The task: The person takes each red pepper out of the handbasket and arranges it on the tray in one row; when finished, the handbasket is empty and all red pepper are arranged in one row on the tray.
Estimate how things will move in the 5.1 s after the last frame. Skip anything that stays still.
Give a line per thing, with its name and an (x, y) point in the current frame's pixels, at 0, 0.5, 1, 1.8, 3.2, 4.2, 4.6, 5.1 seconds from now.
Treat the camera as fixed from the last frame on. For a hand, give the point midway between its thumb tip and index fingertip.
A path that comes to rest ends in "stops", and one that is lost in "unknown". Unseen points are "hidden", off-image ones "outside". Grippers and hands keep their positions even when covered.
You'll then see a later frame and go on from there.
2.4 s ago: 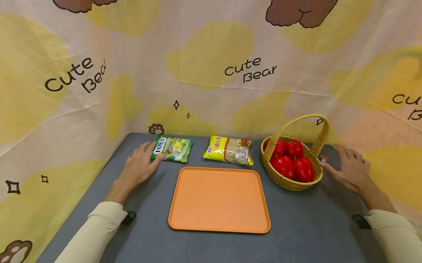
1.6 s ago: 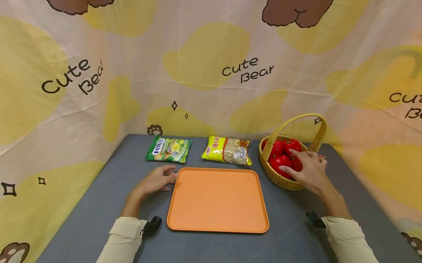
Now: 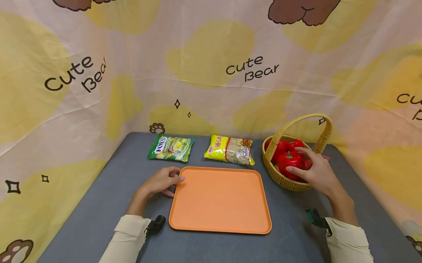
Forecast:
red bell pepper: (290, 164) (283, 164) (260, 170) (224, 176) (193, 172) stops
right hand: (289, 158) (284, 159) (260, 168) (223, 175) (192, 169) (197, 168) (215, 170) (239, 163)

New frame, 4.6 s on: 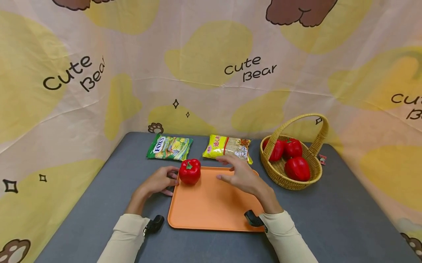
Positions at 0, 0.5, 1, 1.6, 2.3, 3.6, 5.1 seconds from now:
red bell pepper: (297, 169) (297, 169) (297, 169) (297, 169) (295, 168) (295, 163) (266, 155)
right hand: (213, 169) (238, 162) (269, 154) (285, 155) (286, 159) (291, 156) (266, 154)

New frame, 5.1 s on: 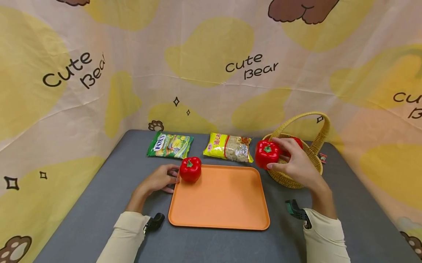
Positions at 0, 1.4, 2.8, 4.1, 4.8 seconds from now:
red bell pepper: (268, 154) (225, 168) (212, 169) stops
right hand: (267, 152) (225, 167) (212, 168) (249, 167) (278, 149)

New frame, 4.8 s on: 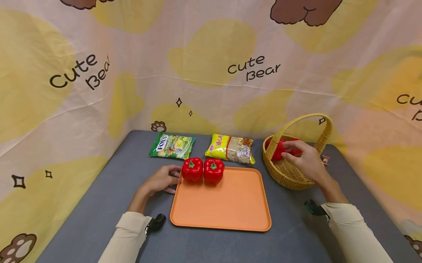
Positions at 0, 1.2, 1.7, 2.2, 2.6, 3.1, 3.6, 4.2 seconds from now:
red bell pepper: (278, 150) (278, 150) (279, 152) (280, 155) (282, 155) (288, 159) (291, 159) (284, 162)
right hand: (280, 150) (279, 143) (278, 146) (276, 152) (280, 149) (288, 151) (292, 154) (284, 159)

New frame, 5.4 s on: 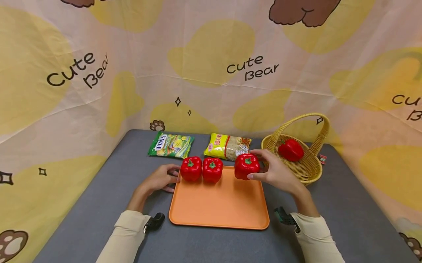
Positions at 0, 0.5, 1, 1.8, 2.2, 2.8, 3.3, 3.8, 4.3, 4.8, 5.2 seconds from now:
red bell pepper: (247, 167) (242, 169) (237, 172) stops
right hand: (246, 164) (241, 166) (236, 169) (235, 170) (235, 170) (235, 170) (236, 170) (246, 166) (271, 158) (283, 147) (284, 141)

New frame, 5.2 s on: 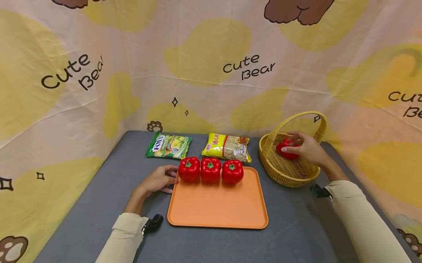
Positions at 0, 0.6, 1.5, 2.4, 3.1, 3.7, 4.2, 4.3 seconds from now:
red bell pepper: (288, 149) (288, 150) (288, 152) (287, 154) (289, 157) (289, 157) (285, 159) (285, 158)
right hand: (282, 140) (282, 138) (281, 145) (283, 149) (288, 153) (290, 154) (288, 156) (287, 156)

